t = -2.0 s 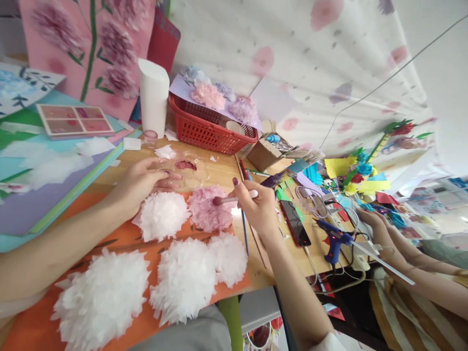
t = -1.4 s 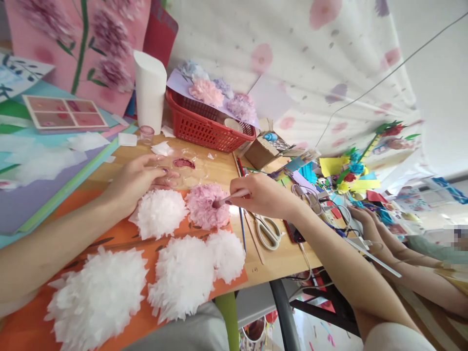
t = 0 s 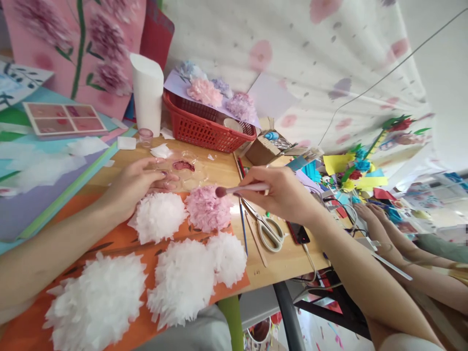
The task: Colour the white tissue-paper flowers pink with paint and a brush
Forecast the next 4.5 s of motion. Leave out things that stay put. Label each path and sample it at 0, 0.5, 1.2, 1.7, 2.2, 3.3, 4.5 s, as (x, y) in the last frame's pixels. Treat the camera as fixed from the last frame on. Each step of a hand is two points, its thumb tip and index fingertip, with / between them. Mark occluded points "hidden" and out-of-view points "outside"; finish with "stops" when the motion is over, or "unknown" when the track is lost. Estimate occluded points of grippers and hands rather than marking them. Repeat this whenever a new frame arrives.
white-handled makeup brush: (241, 189) (252, 194) (242, 191) (227, 193) (229, 194) (232, 202) (273, 205)
right hand: (234, 193)/(242, 195) (240, 196)/(242, 201) (225, 174)/(239, 189) (219, 181)/(232, 197) (217, 216)/(218, 207) (216, 224)/(218, 218) (264, 209)/(249, 201)

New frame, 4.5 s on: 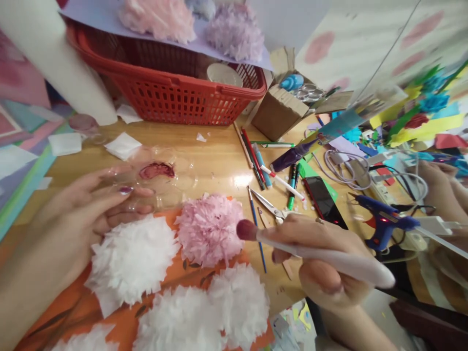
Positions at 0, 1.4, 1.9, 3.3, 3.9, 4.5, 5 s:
white-handled makeup brush: (314, 252) (232, 242) outside (98, 213) (123, 155) (182, 127) (136, 144)
clear flower-shaped paint palette: (155, 179) (155, 179) (135, 178) outside outside (2, 310) (76, 292)
orange sheet with tissue-paper flowers: (150, 302) (150, 302) (150, 302) (190, 268) (200, 244) (206, 231) (204, 239)
left hand: (136, 194)/(134, 173) (130, 196)/(128, 177) (121, 193)/(109, 174) outside outside outside outside/(43, 256)
right hand: (294, 261)/(261, 232) (243, 241)/(244, 252) outside (46, 183)/(123, 209) (117, 140)/(141, 167) (151, 133)/(162, 124) (106, 155)/(121, 147)

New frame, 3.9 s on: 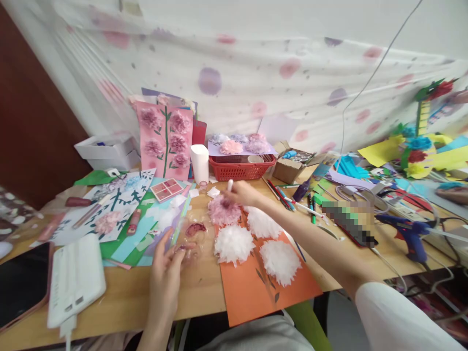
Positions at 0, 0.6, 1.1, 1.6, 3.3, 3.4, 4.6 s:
white-handled makeup brush: (228, 192) (244, 182) (227, 190) (231, 183) (234, 277) (275, 238) (284, 230)
clear flower-shaped paint palette: (194, 236) (196, 244) (211, 249) (192, 241) (180, 224) (189, 221) (188, 216)
orange sheet with tissue-paper flowers: (256, 253) (257, 251) (257, 256) (259, 256) (242, 238) (242, 238) (240, 232)
left hand: (183, 246)/(168, 232) (188, 250)/(176, 235) (201, 252)/(194, 237) (178, 250)/(171, 235) (174, 234)/(157, 219) (183, 232)/(167, 220) (176, 231)/(167, 225)
right hand: (225, 188)/(230, 198) (232, 186)/(233, 183) (216, 195)/(217, 193) (226, 179)/(223, 187) (225, 278)/(236, 287) (262, 246)/(269, 263) unknown

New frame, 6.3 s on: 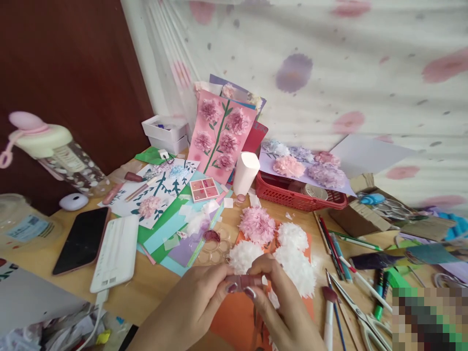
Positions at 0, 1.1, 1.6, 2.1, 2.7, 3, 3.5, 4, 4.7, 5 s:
clear flower-shaped paint palette: (212, 243) (214, 240) (204, 239) (229, 318) (225, 326) (224, 323) (223, 323) (223, 325) (222, 324) (221, 322)
pink lip gloss tube: (231, 284) (187, 237) (171, 231) (201, 275) (209, 279) (208, 275) (205, 272) (206, 273) (208, 274) (209, 274)
lip gloss cap with applicator wand: (251, 282) (273, 266) (278, 279) outside outside outside outside outside outside outside
left hand: (228, 279)/(237, 286) (197, 235)/(186, 246) (185, 239)/(177, 241) (213, 287)/(200, 297) (211, 291)/(204, 296) (212, 289)/(204, 294) (210, 288)/(197, 298) (211, 288)/(199, 296) (211, 287)/(203, 292) (210, 288)/(206, 291)
right hand: (251, 280)/(249, 282) (270, 270)/(268, 260) (278, 284)/(277, 276) outside outside outside outside outside outside outside

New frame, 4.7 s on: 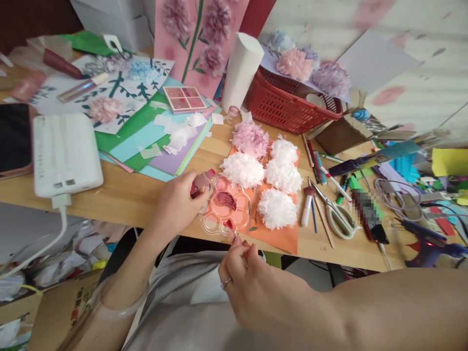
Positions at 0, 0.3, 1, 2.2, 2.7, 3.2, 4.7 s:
pink lip gloss tube: (202, 182) (202, 183) (203, 182) (203, 185) (210, 197) (228, 219) (219, 219)
lip gloss cap with applicator wand: (238, 240) (237, 244) (247, 241) (265, 213) (265, 205) (249, 220) (269, 234)
left hand: (208, 187)/(199, 192) (207, 188)/(202, 191) (206, 188)/(204, 190) (207, 187)/(199, 196) (208, 194)/(210, 200) (213, 210)/(218, 224) (215, 235)/(199, 225)
right hand: (233, 274)/(228, 262) (245, 280)/(235, 268) (246, 241)/(249, 251) (273, 205)/(264, 220) (269, 212)/(264, 204) (255, 212)/(245, 231) (278, 241)/(271, 236)

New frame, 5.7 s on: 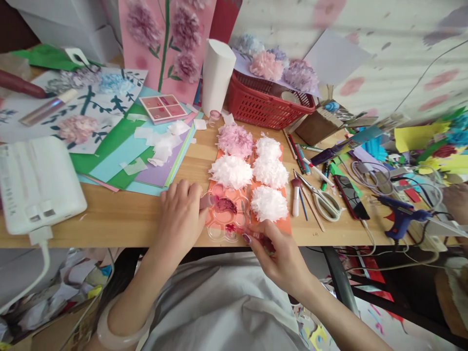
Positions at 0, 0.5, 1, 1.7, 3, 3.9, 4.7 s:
clear flower-shaped paint palette: (224, 212) (224, 212) (224, 212) (224, 212) (224, 212) (221, 222) (217, 212)
pink lip gloss tube: (204, 202) (204, 201) (204, 201) (212, 208) (233, 221) (202, 205) (188, 203)
lip gloss cap with applicator wand: (254, 238) (246, 239) (242, 242) (275, 215) (253, 222) (257, 235) (241, 236)
left hand: (201, 202)/(199, 204) (204, 201)/(201, 206) (205, 200)/(202, 205) (204, 204)/(207, 211) (218, 218)/(217, 227) (199, 203)/(198, 206) (194, 197)/(185, 205)
right hand: (252, 237)/(251, 241) (256, 247)/(247, 254) (245, 261)/(246, 266) (279, 217)/(275, 213) (255, 219)/(259, 231) (263, 233)/(258, 237) (241, 238)/(242, 244)

